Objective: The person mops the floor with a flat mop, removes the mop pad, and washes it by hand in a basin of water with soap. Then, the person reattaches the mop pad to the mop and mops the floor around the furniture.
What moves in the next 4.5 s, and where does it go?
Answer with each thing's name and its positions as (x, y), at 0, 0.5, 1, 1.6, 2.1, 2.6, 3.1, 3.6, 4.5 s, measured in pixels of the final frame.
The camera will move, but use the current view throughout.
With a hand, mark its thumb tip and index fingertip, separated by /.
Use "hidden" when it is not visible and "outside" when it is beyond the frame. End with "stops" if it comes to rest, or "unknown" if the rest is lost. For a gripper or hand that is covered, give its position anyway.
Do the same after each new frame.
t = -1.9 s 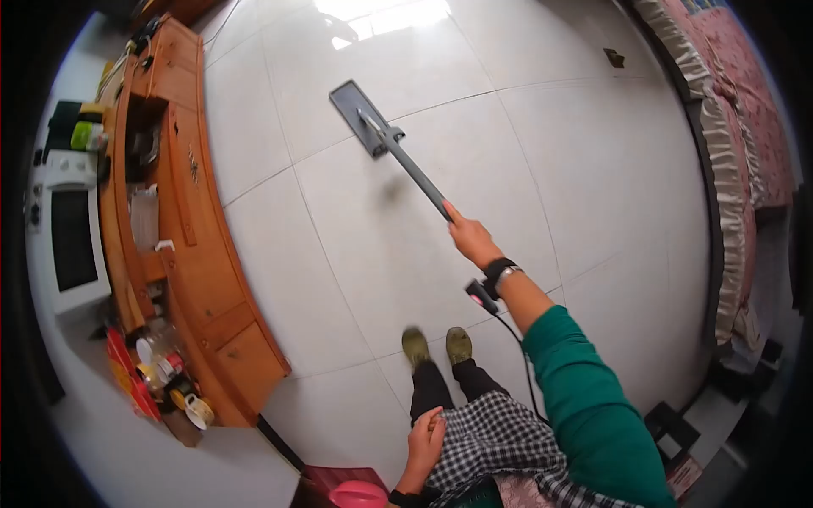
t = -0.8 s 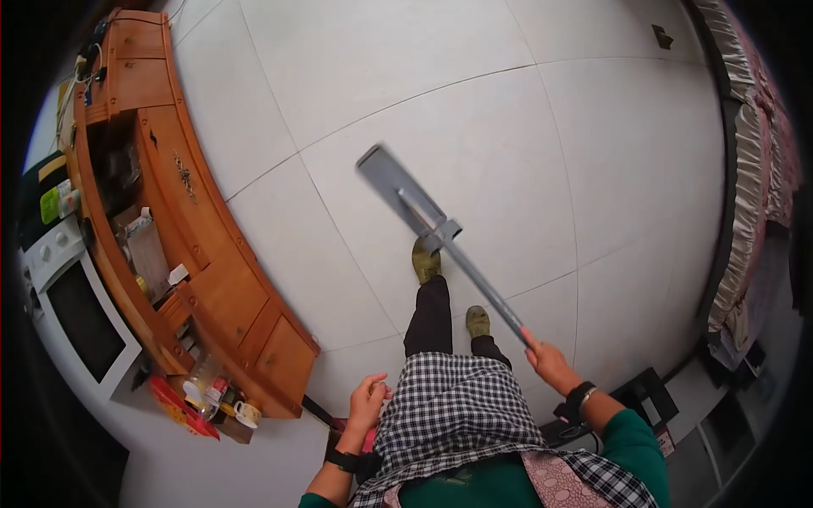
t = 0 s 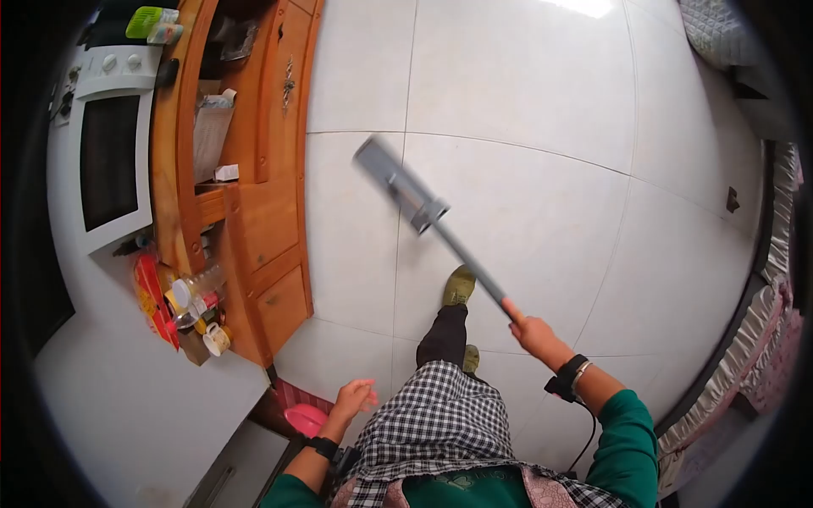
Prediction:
gray flat mop: (464, 255) (515, 193) (630, 45) outside hidden hidden hidden hidden hidden
left hand: (366, 382)/(370, 379) (344, 364)/(349, 364) unknown
right hand: (513, 319)/(508, 291) (576, 247)/(564, 222) unknown

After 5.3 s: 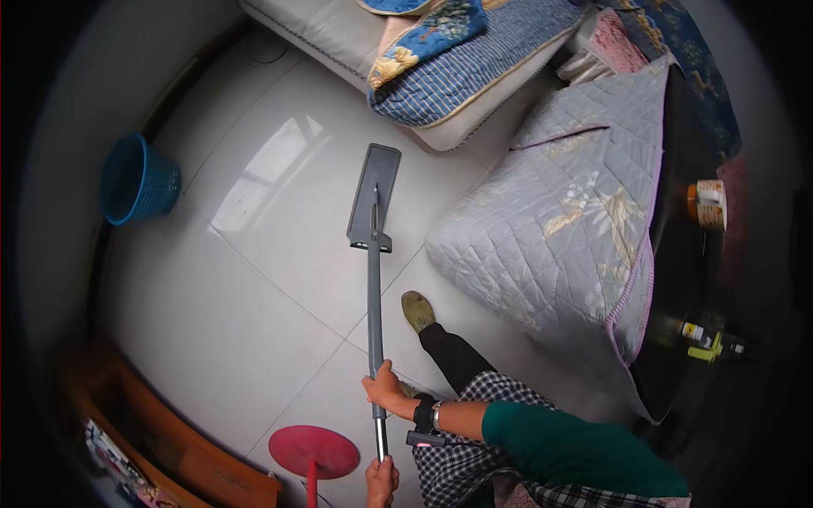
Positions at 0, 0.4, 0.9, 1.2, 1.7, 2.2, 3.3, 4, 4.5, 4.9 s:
gray flat mop: (375, 302) (339, 162) (320, 255) (302, 123) (226, 117) (232, 56) (154, 220) (183, 316) (177, 303) (165, 267)
blue plastic wastebasket: (140, 180) (140, 180) (140, 180) (140, 180) (140, 180) (140, 180) (140, 180) (137, 180) (205, 75) (212, 64)
left hand: (387, 453)/(390, 463) (370, 290)/(383, 304) (444, 374)/(477, 380) (358, 232)/(386, 250) (296, 177)/(324, 174) (260, 102)/(286, 107) (176, 210)/(191, 192) (171, 392)/(181, 398) (164, 368)/(165, 381) (135, 309)/(149, 323)
right hand: (365, 375)/(380, 369) (348, 216)/(354, 210) (366, 316)/(373, 298) (325, 181)/(337, 167) (265, 152)/(271, 139) (253, 90)/(265, 83) (174, 215)/(196, 214) (137, 172)/(145, 173) (214, 75)/(219, 79) (202, 166)/(213, 169)

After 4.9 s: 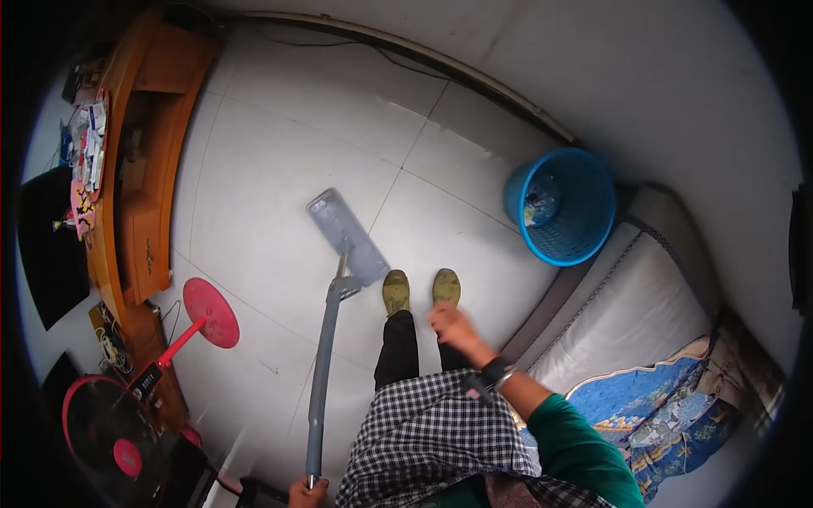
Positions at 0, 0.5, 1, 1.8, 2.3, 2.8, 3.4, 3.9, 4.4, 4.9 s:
gray flat mop: (325, 345) (434, 244) (316, 301) (252, 190) (210, 212) (183, 118) (178, 251) (165, 261) (196, 318) (183, 314)
left hand: (325, 480)/(327, 487) (363, 382)/(371, 398) (336, 468)/(342, 485) (226, 339)/(233, 354) (193, 361)/(202, 372) (168, 208)/(172, 216) (185, 361)/(184, 364) (192, 342)/(192, 344) (222, 395)/(224, 409) (222, 391)/(224, 401)
right hand: (428, 320)/(428, 311) (416, 256)/(421, 263) (313, 334)/(331, 329) (263, 214)/(283, 214) (223, 240)/(240, 245) (207, 135)/(212, 133) (190, 276)/(203, 273) (182, 274)/(189, 265) (221, 331)/(228, 317) (212, 325)/(205, 302)

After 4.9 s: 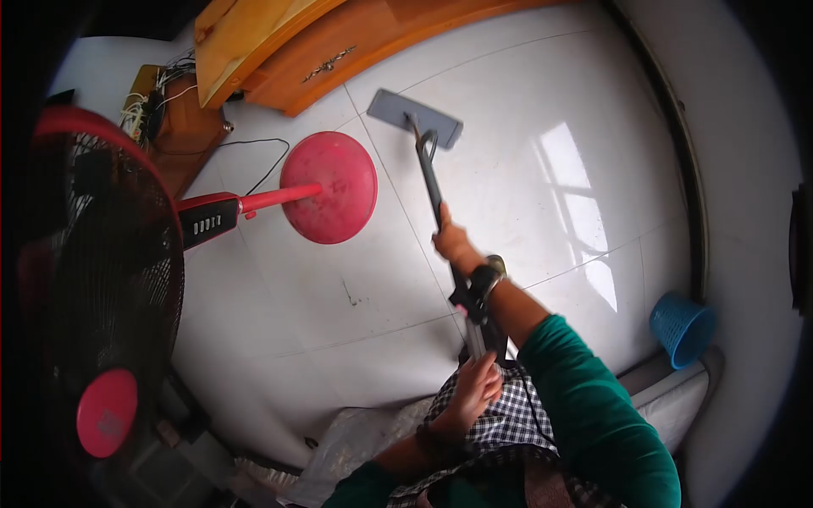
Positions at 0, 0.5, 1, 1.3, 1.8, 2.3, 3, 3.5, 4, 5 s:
gray flat mop: (434, 193) (486, 305) (513, 298) (426, 327) (351, 296) (354, 291) (345, 255) (315, 332) (289, 343) (307, 316)
left hand: (492, 352)/(487, 369) (497, 471)/(491, 478) (447, 437)/(452, 433) (427, 449)/(438, 442) (384, 401)/(394, 408) (387, 401)/(389, 411) (369, 358)/(378, 372) (311, 432)/(320, 444) (310, 437)/(322, 445) (329, 411)/(340, 426)
right hand: (433, 232)/(446, 198) (475, 335)/(495, 305) (513, 340)/(528, 313) (427, 376)/(443, 347) (360, 333)/(371, 310) (360, 333)/(370, 311) (347, 282)/(361, 261) (305, 368)/(325, 352) (292, 374)/(304, 355) (314, 348)/(324, 324)

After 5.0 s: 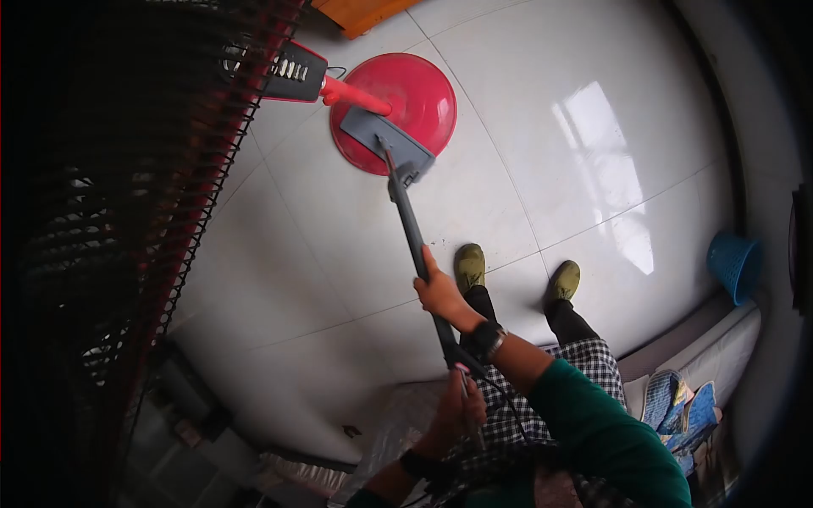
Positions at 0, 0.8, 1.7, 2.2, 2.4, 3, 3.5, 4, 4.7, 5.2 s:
gray flat mop: (412, 229) (474, 237) (406, 247) (411, 263) (411, 272) (374, 280) (283, 276) (243, 265) (257, 249) (253, 307)
left hand: (451, 367)/(470, 387) (458, 412)/(456, 418) (372, 420)/(368, 421) (374, 406)/(372, 416) (385, 403)/(380, 417) (330, 400)/(329, 408) (253, 377)/(254, 387) (223, 339)/(229, 346) (235, 335)/(236, 334) (216, 376)/(218, 372)
right hand: (418, 279)/(430, 244) (458, 287)/(482, 264) (384, 291)/(408, 276) (387, 296)/(407, 279) (393, 290)/(407, 274) (350, 299)/(376, 283) (271, 286)/(298, 274) (248, 251)/(256, 246) (265, 251)/(284, 231) (257, 302)/(285, 288)

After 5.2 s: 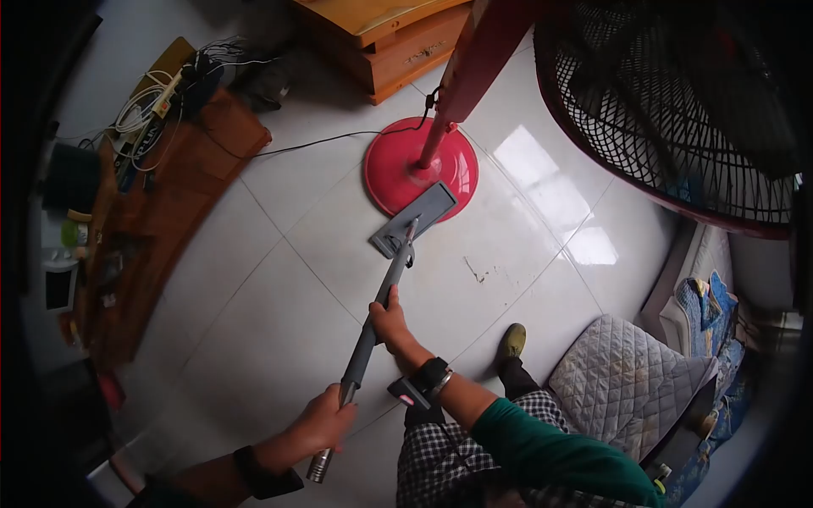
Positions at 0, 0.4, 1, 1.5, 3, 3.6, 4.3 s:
gray flat mop: (391, 282) (416, 238) (345, 251) (379, 272) (502, 274) (549, 247) (669, 265)
left hand: (353, 404)/(346, 403) (382, 348)/(377, 355) (328, 368)/(330, 370) (364, 401)/(357, 381) (500, 388)/(503, 401) (563, 337)/(563, 347) (654, 311)/(654, 324)
right hand: (371, 300)/(397, 283) (400, 248)/(426, 234) (325, 264)/(351, 250) (364, 296)/(384, 276) (466, 318)/(482, 297) (525, 285)/(523, 268) (651, 280)/(657, 280)

